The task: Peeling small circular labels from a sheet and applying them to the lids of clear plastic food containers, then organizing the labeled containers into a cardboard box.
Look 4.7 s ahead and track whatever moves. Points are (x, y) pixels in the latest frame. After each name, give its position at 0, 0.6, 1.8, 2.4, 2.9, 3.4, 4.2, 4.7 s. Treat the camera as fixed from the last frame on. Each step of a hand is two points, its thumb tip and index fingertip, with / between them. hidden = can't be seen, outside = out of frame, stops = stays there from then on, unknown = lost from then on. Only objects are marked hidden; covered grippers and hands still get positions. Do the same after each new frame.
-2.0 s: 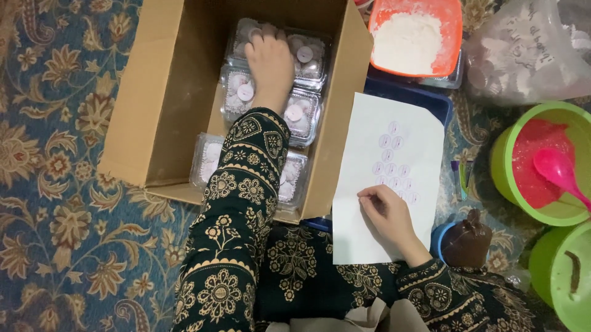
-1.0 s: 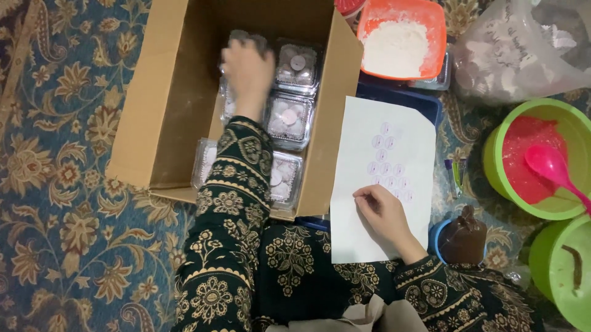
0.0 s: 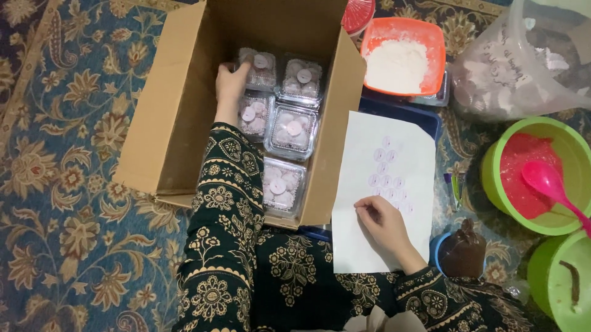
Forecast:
clear plastic container of sweets with round label: (258, 68) (245, 54) (274, 186) stops
clear plastic container of sweets with round label: (302, 79) (302, 79) (302, 79) (302, 79) (299, 80) (293, 65) (220, 176) (219, 177)
left hand: (250, 58)/(233, 65) (236, 50)/(236, 57) (271, 185)/(260, 154) (278, 105)/(264, 104) (291, 74)/(277, 75) (288, 57)/(251, 42) (231, 161)/(217, 144) (225, 145)/(204, 137)
right hand: (361, 209)/(355, 207) (360, 210)/(356, 208) (359, 223)/(357, 218) (358, 220)/(355, 216) (358, 216)/(353, 215) (358, 215)/(354, 214) (359, 220)/(357, 216) (361, 219)/(359, 215)

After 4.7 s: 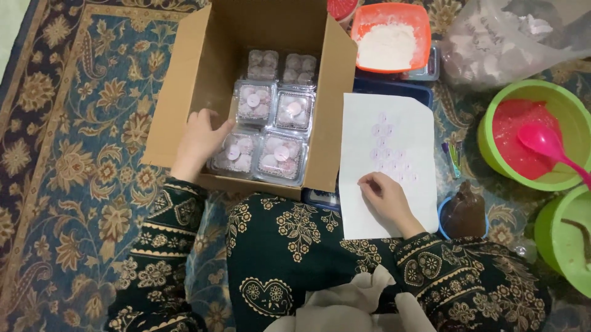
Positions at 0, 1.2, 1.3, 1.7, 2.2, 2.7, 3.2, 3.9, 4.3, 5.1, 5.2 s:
white sheet of circular labels: (389, 166) (392, 151) (397, 145) (400, 148) (396, 162) (390, 168) (391, 173) stops
left hand: (236, 123)/(217, 119) (364, 114)/(341, 102) (363, 112)/(351, 103) (388, 133)/(377, 127) (394, 156)/(386, 142) (384, 152)/(379, 145) (388, 157)/(386, 146) stops
right hand: (363, 185)/(361, 182) (440, 145)/(447, 136) (461, 141)/(460, 133) (459, 138)/(455, 136) (402, 152)/(411, 145) (399, 155)/(403, 152) (396, 161)/(400, 160) stops

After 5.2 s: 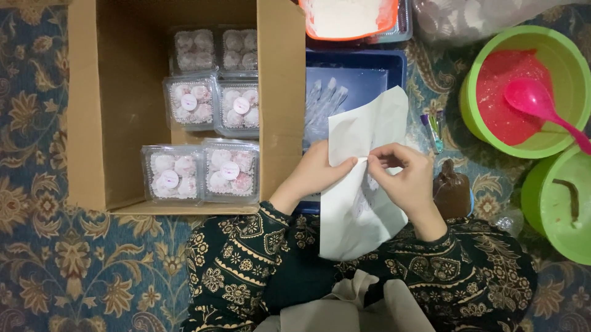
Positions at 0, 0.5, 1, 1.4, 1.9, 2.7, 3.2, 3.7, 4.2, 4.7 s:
white sheet of circular labels: (365, 172) (366, 171) (365, 174) (364, 174) (367, 171) (368, 170) (369, 170) (370, 170) (372, 164) (378, 164)
left hand: (354, 156)/(354, 145) (366, 165)/(357, 148) (357, 158)/(351, 150) (354, 157)/(355, 149) (351, 156)/(346, 152) (354, 151)/(347, 152) (353, 150)/(343, 155) (357, 152)/(349, 155) (354, 148)/(347, 136) (371, 152)/(350, 134)
right hand: (369, 157)/(370, 156) (370, 155)/(371, 156) (365, 157)/(366, 157) (366, 155)/(366, 156) (362, 154)/(364, 153) (364, 155)/(363, 155) (362, 153)/(363, 155) (363, 154)/(366, 158) (380, 142)/(378, 138) (371, 149)/(378, 142)

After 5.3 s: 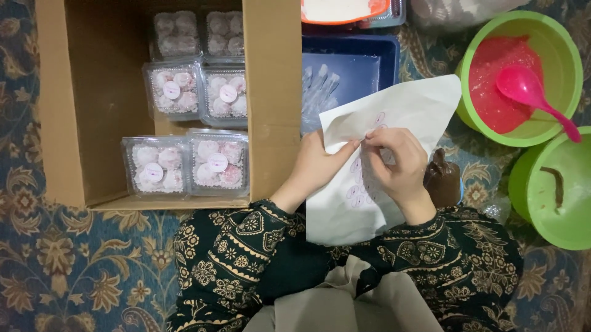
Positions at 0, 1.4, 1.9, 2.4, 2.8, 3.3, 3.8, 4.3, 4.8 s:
white sheet of circular labels: (368, 158) (361, 160) (353, 164) (351, 163) (351, 165) (353, 164) (352, 163) (354, 163) (355, 174)
left hand: (357, 140)/(349, 135) (352, 134)/(345, 126) (347, 134)/(346, 126) (342, 130)/(346, 124) (344, 129)/(346, 113) (343, 124)/(342, 117) (343, 124)/(343, 120) (343, 123)/(346, 120) (351, 139)/(363, 126)
right hand: (366, 140)/(365, 142) (365, 135)/(364, 138) (365, 133)/(366, 138) (361, 134)/(364, 134) (361, 135)/(365, 135) (359, 135)/(362, 135) (360, 135)/(362, 137) (360, 133)/(366, 136) (374, 137)/(385, 141)

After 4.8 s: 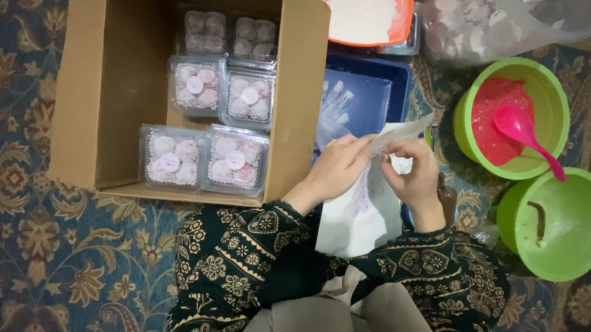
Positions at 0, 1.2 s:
white sheet of circular labels: (365, 184) (363, 162)
left hand: (367, 150)/(377, 140) (348, 140)/(335, 106)
right hand: (385, 152)/(397, 157) (385, 149)/(410, 145)

